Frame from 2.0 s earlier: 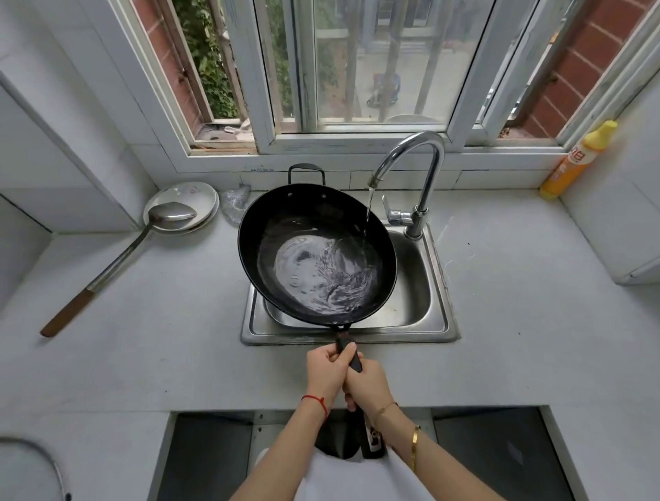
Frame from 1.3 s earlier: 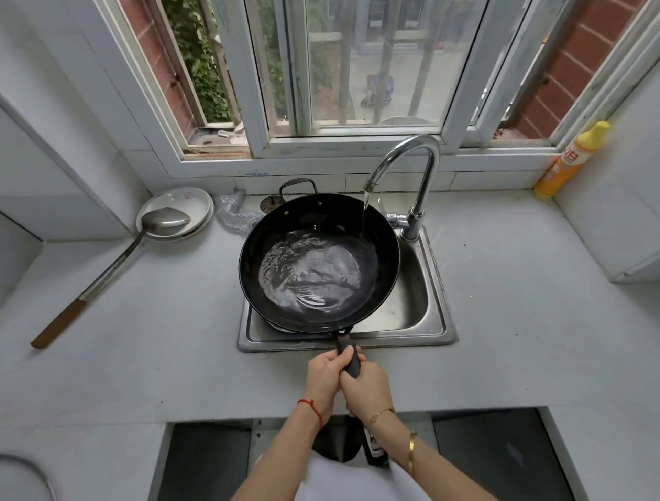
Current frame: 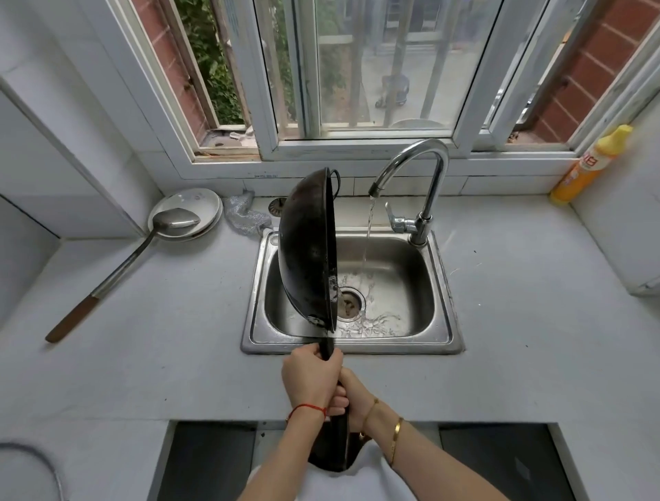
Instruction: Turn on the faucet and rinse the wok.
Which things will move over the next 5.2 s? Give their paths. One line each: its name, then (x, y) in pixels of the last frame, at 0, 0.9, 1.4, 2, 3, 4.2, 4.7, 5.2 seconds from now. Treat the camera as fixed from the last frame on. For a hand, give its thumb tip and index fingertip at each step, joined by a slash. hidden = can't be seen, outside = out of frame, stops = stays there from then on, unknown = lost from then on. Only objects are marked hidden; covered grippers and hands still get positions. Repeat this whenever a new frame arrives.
black wok: (309, 248) (333, 253) (319, 261) (352, 255) (354, 252) (336, 246) (351, 261) (361, 259)
left hand: (336, 349)/(326, 371) (358, 358)/(359, 362) (346, 357)/(344, 357) (365, 348)/(360, 341) (365, 345)/(359, 337) (352, 336)/(346, 331) (362, 355)/(357, 350) (370, 352)/(365, 347)
right hand: (319, 369)/(340, 391) (337, 373)/(336, 392) (326, 374)/(330, 390) (344, 368)/(350, 381) (346, 365)/(351, 377) (332, 356)/(335, 370) (343, 377)/(346, 391) (349, 374)/(352, 388)

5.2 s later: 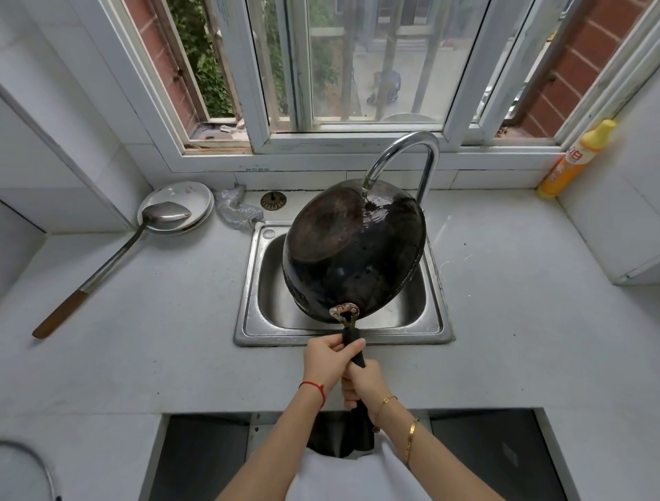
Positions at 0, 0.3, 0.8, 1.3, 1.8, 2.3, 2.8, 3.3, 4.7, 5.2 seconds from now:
black wok: (354, 250) (346, 242) (327, 237) (343, 251) (350, 247) (320, 251) (309, 237) (333, 236) (333, 268) (332, 270)
left hand: (363, 342)/(358, 337) (356, 331)/(351, 326) (343, 323)/(339, 320) (358, 342)/(354, 338) (362, 337)/(357, 332) (341, 343)/(340, 343) (343, 336)/(351, 337) (375, 342)/(377, 338) (347, 362)/(356, 360) (349, 364)/(357, 363)
right hand: (342, 364)/(344, 377) (336, 353)/(340, 364) (323, 345)/(328, 357) (338, 362)/(343, 376) (342, 358)/(347, 371) (325, 362)/(329, 376) (332, 352)/(332, 366) (357, 352)/(358, 349) (334, 376)/(332, 383) (337, 374)/(333, 380)

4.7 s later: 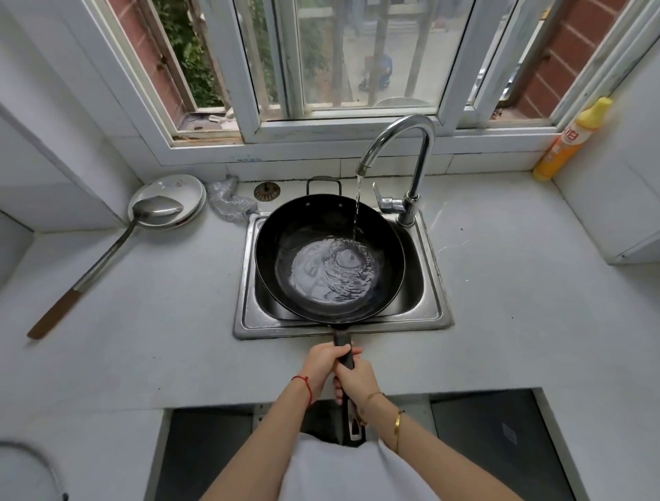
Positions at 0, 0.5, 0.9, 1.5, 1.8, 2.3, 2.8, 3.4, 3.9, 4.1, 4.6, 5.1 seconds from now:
black wok: (330, 258) (329, 260) (324, 247) (317, 250) (318, 248) (301, 240) (284, 214) (295, 217) (314, 240) (320, 246) (328, 255) (328, 258)
left hand: (348, 351)/(356, 349) (349, 353)/(357, 352) (353, 348)/(361, 341) (350, 340)/(356, 345) (354, 342)/(360, 339) (346, 346)/(340, 352) (319, 328)/(315, 342) (324, 325)/(320, 340) (339, 339)/(344, 343) (343, 342)/(350, 343) (344, 348)/(350, 349) (343, 352)/(350, 351)
right hand: (335, 365)/(333, 372) (337, 363)/(334, 369) (341, 357)/(339, 356) (339, 360)/(336, 370) (340, 356)/(339, 365) (335, 362)/(332, 370) (308, 347)/(324, 366) (306, 342)/(318, 363) (325, 357)/(321, 367) (328, 359)/(324, 369) (330, 364)/(326, 371) (329, 367)/(326, 378)

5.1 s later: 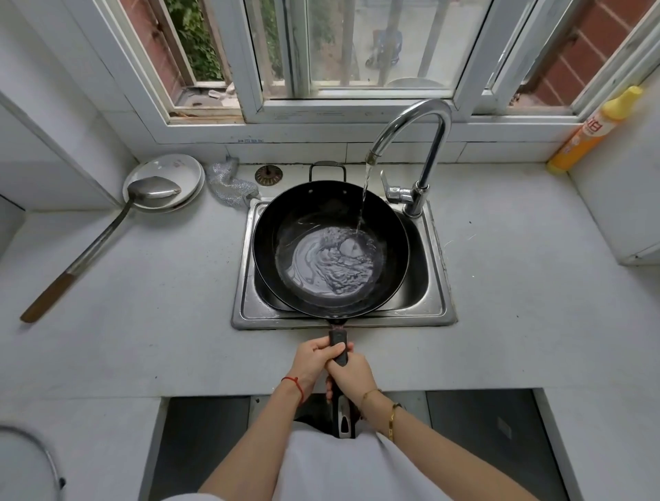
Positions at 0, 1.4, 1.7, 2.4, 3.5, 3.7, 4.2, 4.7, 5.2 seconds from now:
black wok: (331, 250) (333, 247) (333, 247) (332, 250) (330, 252) (331, 252) (331, 254) (310, 243) (309, 255)
right hand: (329, 362)/(326, 373) (394, 196)/(381, 176) (401, 195)/(389, 172) (353, 333)/(367, 321) (321, 358)/(320, 372) (324, 358)/(322, 372) (338, 359)/(336, 375) (337, 363)/(339, 373) (330, 369)/(331, 378)

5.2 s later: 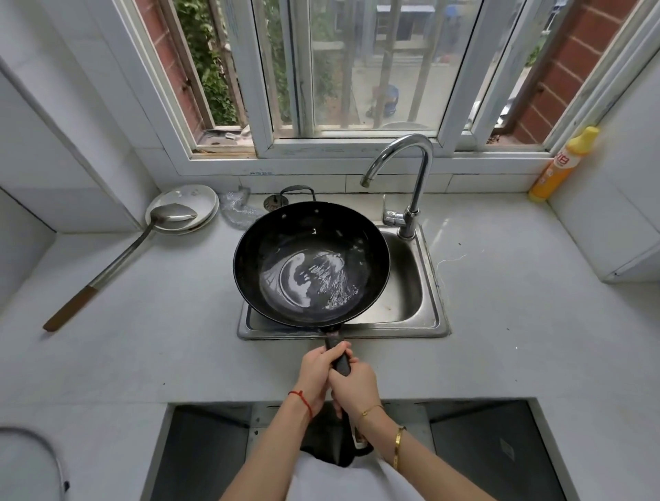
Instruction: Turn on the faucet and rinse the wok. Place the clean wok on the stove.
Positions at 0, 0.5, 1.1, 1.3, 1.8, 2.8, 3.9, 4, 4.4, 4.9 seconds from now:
black wok: (311, 264) (304, 255) (293, 203) (294, 199) (321, 219) (320, 221) (265, 204) (248, 204) (202, 208) (336, 192)
left hand: (347, 347)/(350, 350) (346, 343)/(352, 343) (329, 304)/(335, 310) (334, 298)/(335, 313) (338, 312)/(335, 327) (338, 312)/(332, 329) (311, 307)/(328, 308) (303, 311)/(319, 309) (275, 339)/(287, 329) (348, 398)/(363, 392)
right hand: (330, 369)/(330, 377) (332, 374)/(334, 383) (310, 344)/(341, 351) (304, 336)/(341, 346) unknown

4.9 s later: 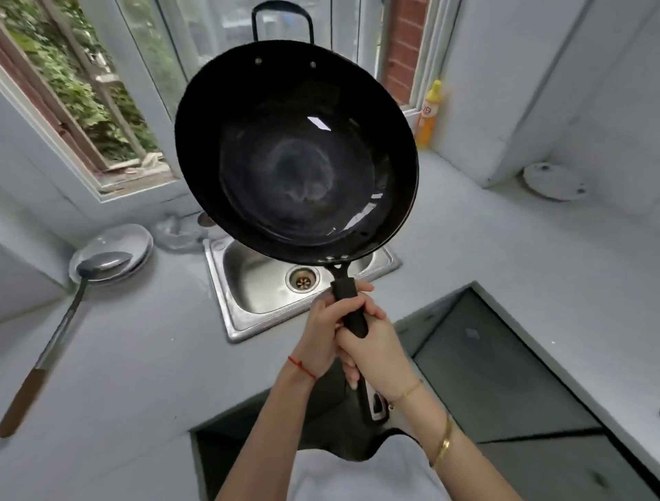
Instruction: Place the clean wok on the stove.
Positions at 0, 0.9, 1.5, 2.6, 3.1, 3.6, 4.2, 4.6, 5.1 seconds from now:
black wok: (297, 153) outside outside hidden hidden hidden hidden hidden hidden
left hand: (365, 301)/(373, 293) outside outside unknown
right hand: (337, 329)/(338, 326) outside outside unknown

